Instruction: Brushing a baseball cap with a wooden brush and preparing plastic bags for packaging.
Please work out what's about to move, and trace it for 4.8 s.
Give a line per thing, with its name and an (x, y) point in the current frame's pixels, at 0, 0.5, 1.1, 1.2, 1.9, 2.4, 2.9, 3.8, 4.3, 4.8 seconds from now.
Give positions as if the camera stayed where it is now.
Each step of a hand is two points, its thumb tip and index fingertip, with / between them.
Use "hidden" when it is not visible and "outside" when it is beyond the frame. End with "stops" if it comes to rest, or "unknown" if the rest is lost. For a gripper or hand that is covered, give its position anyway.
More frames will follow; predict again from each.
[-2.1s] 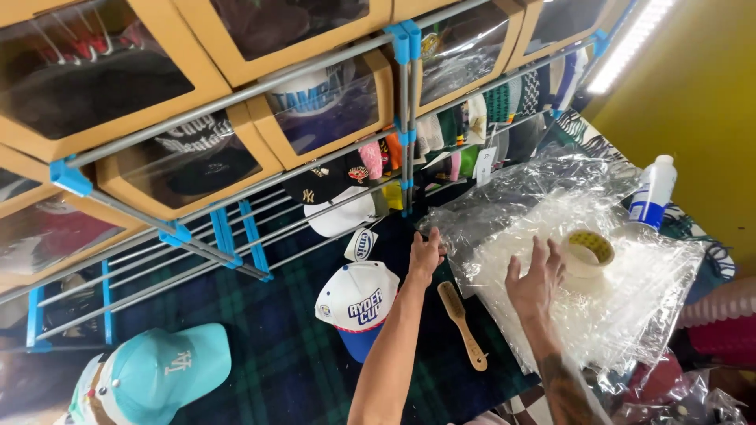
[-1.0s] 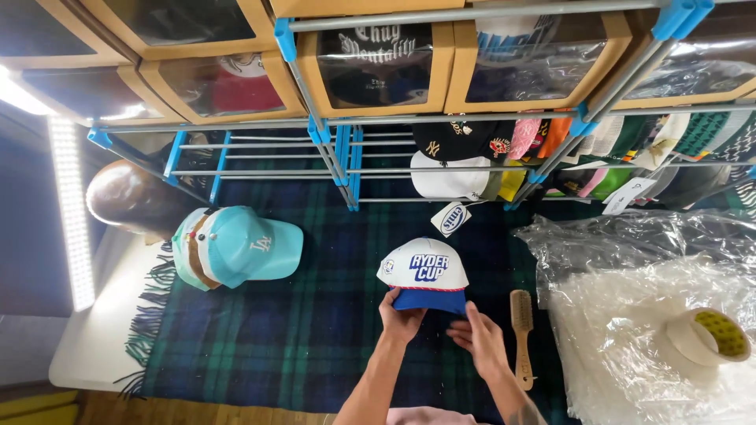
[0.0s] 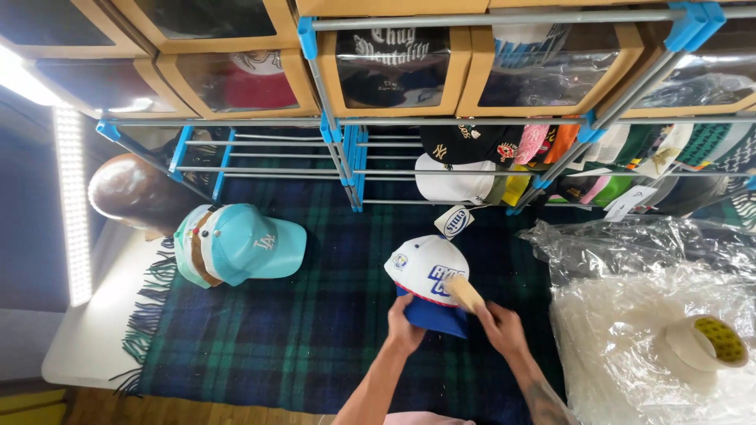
white and blue Ryder Cup baseball cap: (428, 281) (426, 270) (430, 273) (439, 268) (438, 265) (434, 259) (420, 257) (427, 261) (414, 263) (417, 272)
wooden brush: (470, 300) (443, 295) (445, 303) (419, 280) (436, 288) (436, 313) (442, 320) (432, 312) (472, 245) (432, 247)
left hand: (411, 292)/(421, 287) (420, 303)/(418, 287) (415, 294)/(418, 278) (412, 289)/(424, 273) (405, 279)/(420, 271) (396, 264)/(425, 254) (381, 262)/(408, 250) (379, 277)/(408, 262) (426, 308)/(416, 280) (426, 324)/(420, 288)
right hand: (474, 308)/(483, 323) (451, 304)/(467, 313) (454, 309)/(466, 324) (434, 290)/(446, 305) (448, 299)/(456, 319) (448, 316)/(461, 336) (451, 322)/(462, 344) (442, 316)/(453, 336) (474, 262)/(479, 284) (443, 256)/(454, 285)

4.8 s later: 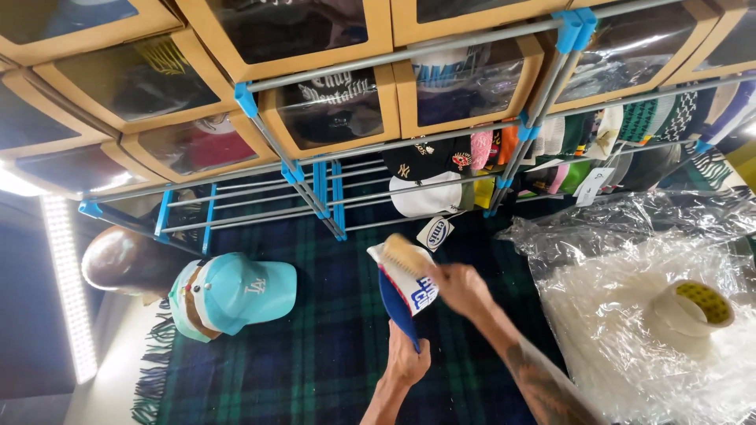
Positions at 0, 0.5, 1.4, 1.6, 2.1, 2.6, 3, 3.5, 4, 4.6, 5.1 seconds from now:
white and blue Ryder Cup baseball cap: (405, 287) (391, 294) (400, 290) (403, 291) (395, 295) (403, 293) (404, 286) (406, 299) (413, 314) (402, 305) (409, 322)
wooden brush: (412, 260) (440, 268) (447, 249) (427, 264) (428, 288) (459, 287) (443, 266) (409, 325) (428, 304) (401, 307) (411, 308)
left hand: (422, 337)/(409, 302) (400, 328)/(393, 314) (403, 338)/(401, 307) (410, 341)/(415, 302) (397, 323)/(392, 303) (375, 307)/(383, 290) (419, 328)/(417, 311) (366, 320)/(384, 300) (397, 313)/(403, 293) (374, 302)/(400, 285) (378, 302)/(407, 292)
right hand: (423, 267)/(441, 293) (446, 283)/(458, 303) (458, 254)/(469, 280) (441, 267)/(461, 289) (445, 300)/(458, 312) (464, 305)/(471, 318) (454, 276)/(456, 295) (425, 325)/(443, 342) (445, 302)/(460, 320) (426, 307)/(438, 327) (431, 307)/(446, 330)

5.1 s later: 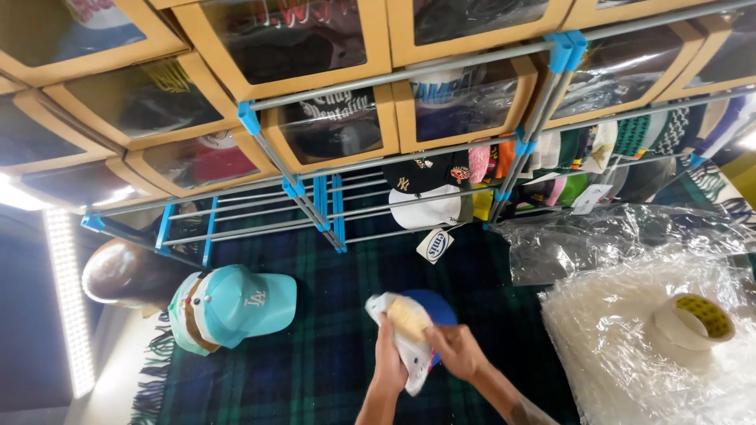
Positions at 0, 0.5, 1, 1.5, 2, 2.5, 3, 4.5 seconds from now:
white and blue Ryder Cup baseball cap: (411, 336) (409, 294) (414, 319) (400, 315) (405, 332) (394, 336) (398, 335) (427, 351)
wooden brush: (413, 322) (422, 323) (416, 276) (416, 303) (418, 298) (424, 297) (449, 265) (430, 305)
left hand: (380, 316)/(409, 306) (392, 317)/(396, 311) (412, 339)/(415, 328) (389, 318)/(397, 313) (385, 313)/(400, 304) (365, 315)/(382, 305) (337, 322)/(362, 297) (394, 337)/(395, 323)
right hand: (434, 321)/(448, 345) (436, 325)/(454, 343) (433, 283)/(456, 298) (426, 311)/(449, 326) (431, 309)/(445, 336) (444, 302)/(446, 333) (443, 293)/(444, 286) (442, 301)/(461, 305)

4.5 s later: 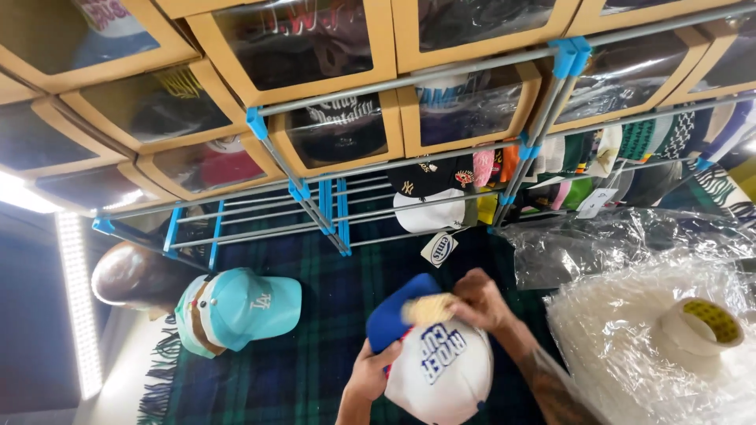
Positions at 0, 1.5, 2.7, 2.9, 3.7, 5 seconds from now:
white and blue Ryder Cup baseball cap: (431, 354) (430, 357) (403, 281) (408, 282) (428, 300) (450, 328)
wooden brush: (435, 308) (432, 291) (406, 322) (408, 314) (458, 278) (441, 347)
left hand: (399, 340)/(399, 326) (393, 338)/(379, 321) (388, 322)/(402, 313) (392, 321)/(403, 315) (400, 326)/(403, 327) (423, 380)/(423, 367)
right hand: (447, 304)/(465, 309) (446, 295)/(467, 303) (428, 340)/(425, 316) (432, 330)/(428, 310) (447, 312)/(457, 305) (446, 340)/(437, 354)

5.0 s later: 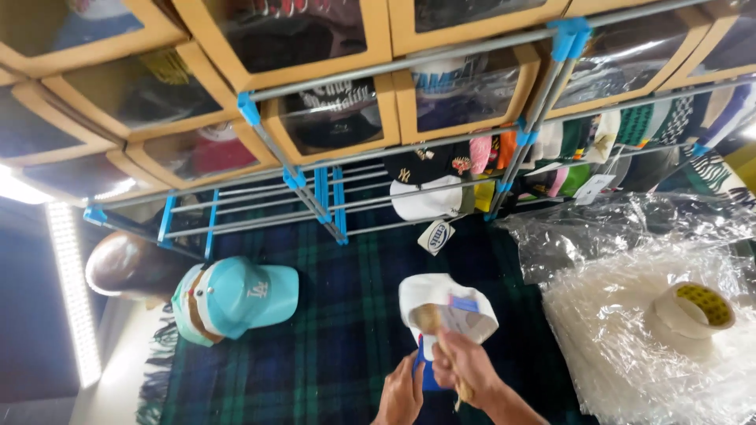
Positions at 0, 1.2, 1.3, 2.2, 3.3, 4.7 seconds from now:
white and blue Ryder Cup baseball cap: (445, 319) (413, 312) (429, 310) (427, 315) (427, 340) (429, 331)
wooden brush: (437, 338) (432, 336) (435, 334) (420, 365) (447, 352) (444, 338)
left hand: (420, 370)/(420, 358) (383, 346)/(386, 340) (391, 346)/(395, 341) (404, 354)/(398, 319) (397, 341)/(395, 320) (399, 333)/(403, 317)
right hand: (442, 331)/(433, 344) (434, 343)/(434, 324) (439, 341)/(435, 323) (420, 377)/(413, 366) (452, 370)/(452, 342) (451, 364)/(450, 336)

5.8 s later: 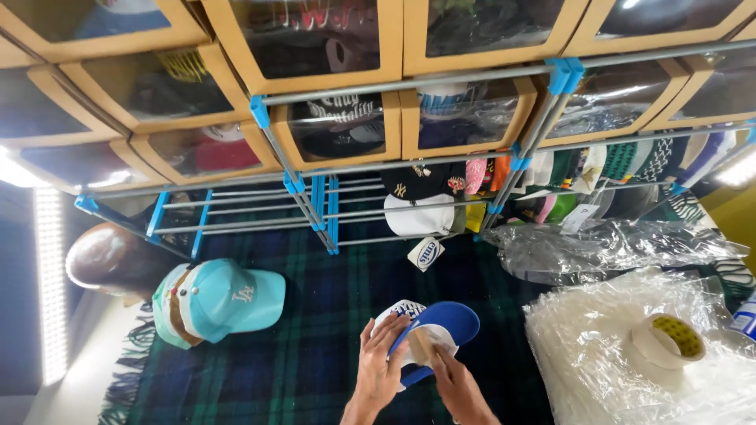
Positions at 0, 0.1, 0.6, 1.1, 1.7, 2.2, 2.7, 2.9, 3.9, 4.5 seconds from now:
white and blue Ryder Cup baseball cap: (428, 336) (435, 343) (415, 318) (422, 332) (419, 331) (430, 348) (407, 312) (408, 330) (393, 333) (409, 294)
wooden brush: (425, 351) (422, 368) (403, 357) (405, 371) (405, 384) (424, 365) (451, 373) (420, 382) hidden (428, 320)
left hand: (407, 339)/(415, 324) (417, 344)/(425, 327) (399, 329)/(400, 308) (385, 332)/(389, 314) (386, 336)/(392, 320) (410, 346)/(416, 330) (376, 339)/(350, 313) (371, 335)/(376, 333) (449, 377)/(450, 341) (378, 343)/(377, 336)
right hand: (428, 368)/(426, 357) (423, 367)/(414, 371) (413, 363)/(396, 345) (419, 389)/(418, 370) (408, 387)/(405, 394) (426, 370)/(428, 394) (446, 347)/(419, 349) (412, 372)/(411, 390) (417, 386)/(417, 376) (435, 339)/(434, 326)

